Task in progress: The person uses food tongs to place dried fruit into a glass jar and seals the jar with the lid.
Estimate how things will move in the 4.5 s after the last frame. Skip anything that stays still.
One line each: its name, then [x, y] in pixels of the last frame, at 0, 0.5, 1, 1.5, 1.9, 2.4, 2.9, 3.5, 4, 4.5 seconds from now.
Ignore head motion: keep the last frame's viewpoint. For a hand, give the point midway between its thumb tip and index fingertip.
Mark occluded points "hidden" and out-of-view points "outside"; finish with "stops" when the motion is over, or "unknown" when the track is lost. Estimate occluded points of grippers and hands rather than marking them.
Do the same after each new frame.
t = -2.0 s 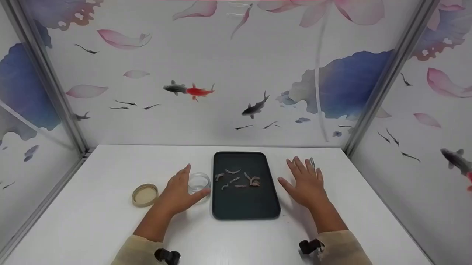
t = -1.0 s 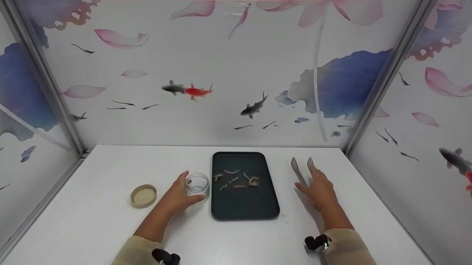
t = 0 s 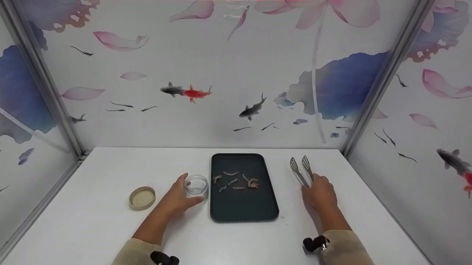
metal food tongs: [303, 173] [296, 169] [286, 167] [280, 169] [273, 177] [270, 185] [269, 186] [269, 186] [270, 182] [258, 175]
reddish dried fruit chunk: [254, 184] [254, 184] [254, 184] [254, 184] [254, 184] [254, 184] [254, 184] [255, 183] [257, 180] [246, 171]
right hand: [311, 180] [305, 176] [296, 174] [289, 176] [284, 183] [282, 191] [282, 192] [280, 192] [280, 188] [270, 180]

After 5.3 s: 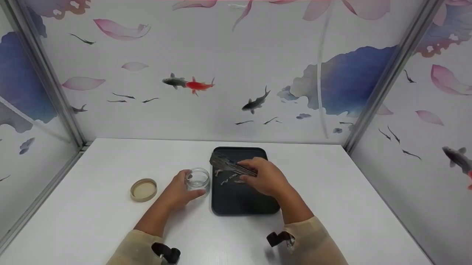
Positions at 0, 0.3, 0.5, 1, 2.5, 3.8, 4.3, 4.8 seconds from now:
metal food tongs: [233, 167] [225, 168] [223, 171] [219, 174] [252, 162] [260, 171] stops
reddish dried fruit chunk: [216, 163] [208, 163] [206, 167] [202, 171] hidden hidden hidden hidden
right hand: [242, 171] [235, 173] [234, 175] [229, 179] [261, 167] [269, 177] stops

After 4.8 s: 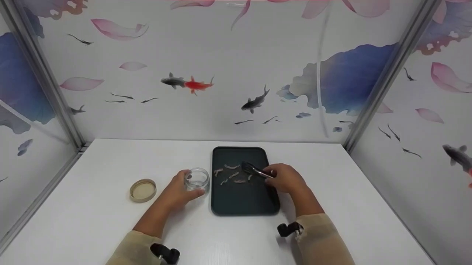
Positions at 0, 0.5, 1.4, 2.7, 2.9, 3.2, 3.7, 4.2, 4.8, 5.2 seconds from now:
metal food tongs: [258, 172] [258, 169] [244, 165] [214, 174] [212, 175] [211, 176] [213, 173] [223, 168] [245, 159] [251, 159]
short dried fruit strip: [246, 168] [245, 164] [229, 160] [198, 168] [196, 169] [195, 170] hidden hidden hidden hidden
right hand: [268, 177] [268, 174] [254, 171] [224, 179] [223, 180] [223, 180] [224, 178] [234, 172] [255, 166] [261, 164]

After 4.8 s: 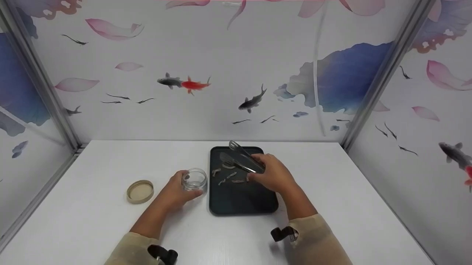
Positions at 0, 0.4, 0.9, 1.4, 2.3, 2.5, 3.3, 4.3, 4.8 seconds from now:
metal food tongs: [243, 159] [248, 158] [258, 167] [263, 173] [264, 174] [264, 174] [264, 171] [246, 163] [228, 165]
hooked dried fruit strip: [248, 176] [248, 176] [248, 176] [248, 176] [249, 175] [249, 174] [250, 171] [230, 161] [211, 160]
right hand: [253, 166] [259, 164] [269, 171] [274, 177] [275, 180] [274, 180] [274, 177] [255, 169] [237, 172]

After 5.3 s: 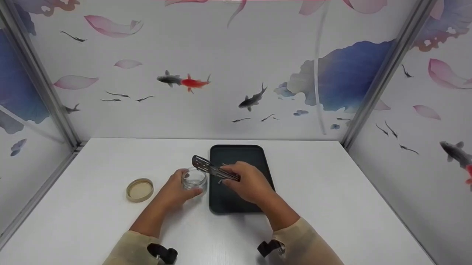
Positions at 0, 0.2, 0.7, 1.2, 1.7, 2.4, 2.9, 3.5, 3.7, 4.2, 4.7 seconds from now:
metal food tongs: [215, 169] [212, 172] [211, 173] [216, 167] [231, 161] [242, 164] [243, 166] [242, 167] [243, 169] [242, 169] [241, 164]
right hand: [226, 176] [223, 178] [222, 178] [227, 174] [242, 167] [253, 168] stops

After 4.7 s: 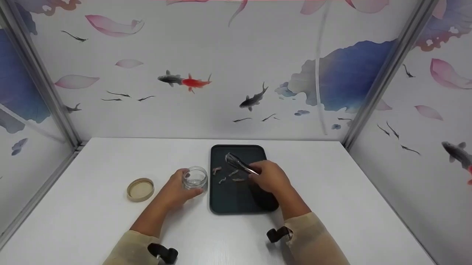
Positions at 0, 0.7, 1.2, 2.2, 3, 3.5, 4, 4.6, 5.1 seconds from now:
metal food tongs: [242, 164] [236, 160] [230, 163] [215, 175] [220, 170] [224, 167] [237, 161] [246, 166] [246, 171]
curved dried fruit strip: [228, 158] [221, 152] [212, 154] [193, 167] hidden hidden hidden hidden hidden
right hand: [253, 171] [247, 168] [240, 170] [226, 181] [231, 177] [236, 173] [247, 169] [257, 171] [256, 177]

